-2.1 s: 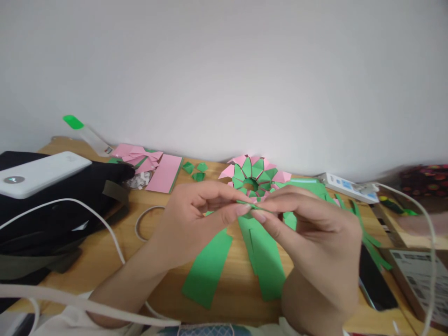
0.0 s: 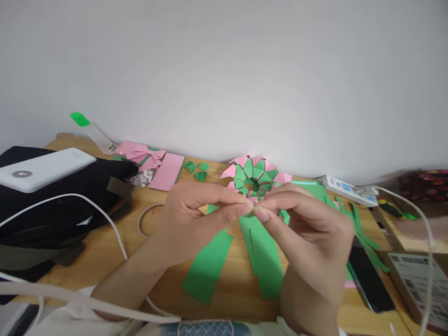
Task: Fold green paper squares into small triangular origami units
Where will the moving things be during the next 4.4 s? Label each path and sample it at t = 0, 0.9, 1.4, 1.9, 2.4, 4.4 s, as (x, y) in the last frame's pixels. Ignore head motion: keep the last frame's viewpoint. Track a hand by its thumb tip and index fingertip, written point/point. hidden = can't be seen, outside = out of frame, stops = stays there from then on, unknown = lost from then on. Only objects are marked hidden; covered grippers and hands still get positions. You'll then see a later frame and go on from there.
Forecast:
small folded green origami unit: (253, 206) (249, 198) (247, 194) (255, 201) (215, 167) hidden
left hand: (249, 203)/(257, 212) (257, 207)/(258, 192) (257, 206)/(257, 188) (262, 215)/(252, 228) (217, 177)/(212, 184) (200, 232)/(196, 227)
right hand: (257, 210)/(256, 211) (260, 194)/(262, 206) (257, 198)/(257, 209) (250, 206)/(244, 196) (257, 196)/(251, 177) unknown

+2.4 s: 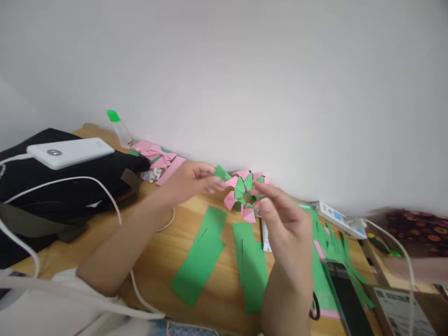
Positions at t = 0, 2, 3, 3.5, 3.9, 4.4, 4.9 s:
wide green paper sheet: (197, 268) (197, 268) (186, 275) (180, 209) (190, 195) (241, 192) (245, 205)
narrow green paper strip: (214, 223) (214, 223) (214, 223) (212, 249) (211, 254) stops
left hand: (222, 182)/(217, 188) (196, 232)/(192, 228) (196, 276)/(193, 264) (180, 212)/(182, 200) (187, 189)/(197, 188) (239, 192)/(237, 181) (252, 202)/(248, 187)

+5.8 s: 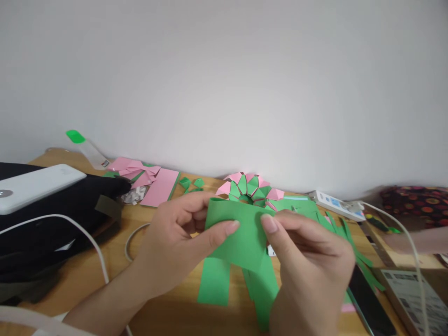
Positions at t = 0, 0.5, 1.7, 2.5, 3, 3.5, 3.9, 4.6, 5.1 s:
wide green paper sheet: (238, 234) (240, 234) (237, 225) (226, 217) (232, 211) (239, 244) (236, 249) (238, 249) (243, 247)
left hand: (240, 223)/(238, 217) (238, 225)/(238, 219) (237, 210)/(238, 209) (217, 192)/(214, 199) (217, 191)/(215, 193) (236, 219)/(240, 232) (234, 225)/(242, 234) (233, 224)/(240, 233) (221, 216)/(227, 225)
right hand: (259, 220)/(263, 229) (259, 219)/(261, 230) (260, 215)/(264, 224) (247, 227)/(256, 248) (252, 229)/(259, 245) (250, 233)/(248, 227) (250, 230)/(245, 235) (255, 229)/(255, 234) (272, 232)/(273, 242)

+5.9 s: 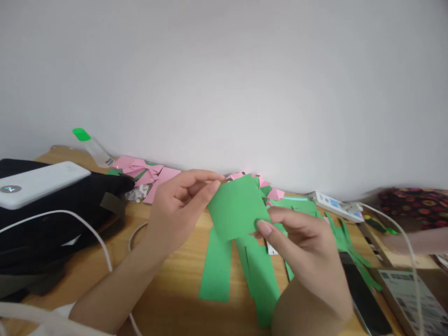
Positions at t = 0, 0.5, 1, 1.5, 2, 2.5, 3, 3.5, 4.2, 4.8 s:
wide green paper sheet: (238, 208) (242, 221) (243, 210) (227, 245) (222, 250) (232, 221) (230, 229) (231, 237) (231, 237) (230, 232)
left hand: (217, 181)/(223, 181) (250, 236)/(251, 189) (229, 215)/(237, 182) (235, 205)/(234, 213) (230, 210)/(242, 212) (231, 213)/(235, 208) (237, 215)/(231, 228) (238, 220)/(218, 239) (239, 219)/(221, 240) (236, 216)/(222, 234)
right hand: (258, 223)/(260, 238) (245, 227)/(271, 245) (268, 202)/(268, 199) (283, 210)/(261, 210) (241, 226)/(241, 203) (253, 221)/(257, 194) (243, 226)/(242, 210) (245, 220)/(246, 224) (244, 220)/(246, 224) (256, 211)/(257, 211)

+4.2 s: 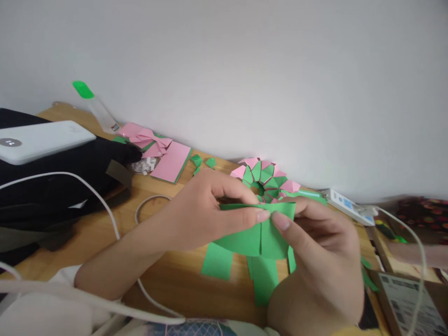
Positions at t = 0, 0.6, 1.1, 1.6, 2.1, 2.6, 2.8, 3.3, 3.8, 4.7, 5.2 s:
wide green paper sheet: (255, 231) (253, 225) (253, 217) (256, 214) (242, 239) (242, 246) (244, 246) (238, 227) (269, 206) (271, 205) (284, 208)
left hand: (266, 212)/(242, 232) (262, 207)/(243, 225) (259, 198)/(248, 216) (260, 197)/(246, 215) (250, 213)/(247, 224) (257, 215)/(253, 225) (255, 212)/(244, 233) (242, 181)/(242, 195) (246, 173)/(250, 173) (257, 207)/(278, 193) (282, 227)/(275, 170)
right hand: (273, 214)/(274, 219) (287, 206)/(290, 206) (282, 207)/(283, 206) (283, 203)/(287, 204) (258, 221)/(257, 236) (263, 230)/(265, 246) (264, 226)/(266, 242) (296, 222)/(297, 235) (272, 243)/(263, 230) (276, 208)/(310, 169) (278, 205)/(284, 199)

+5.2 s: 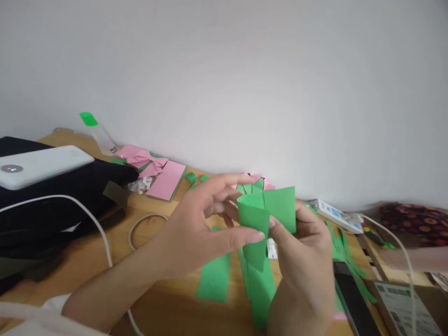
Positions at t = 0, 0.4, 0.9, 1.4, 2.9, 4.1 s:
wide green paper sheet: (265, 217) (263, 242) (264, 243) (264, 244) (263, 235) (239, 226)
left hand: (263, 232)/(255, 185) (256, 236)/(266, 217) (256, 235)/(268, 224) (251, 234)/(266, 223) (252, 205)/(251, 217) (240, 201)/(238, 215)
right hand: (261, 214)/(266, 209) (263, 223)/(269, 215) (262, 229)/(267, 225) (261, 228)/(265, 225) (263, 221)/(270, 219) (257, 226)/(262, 241)

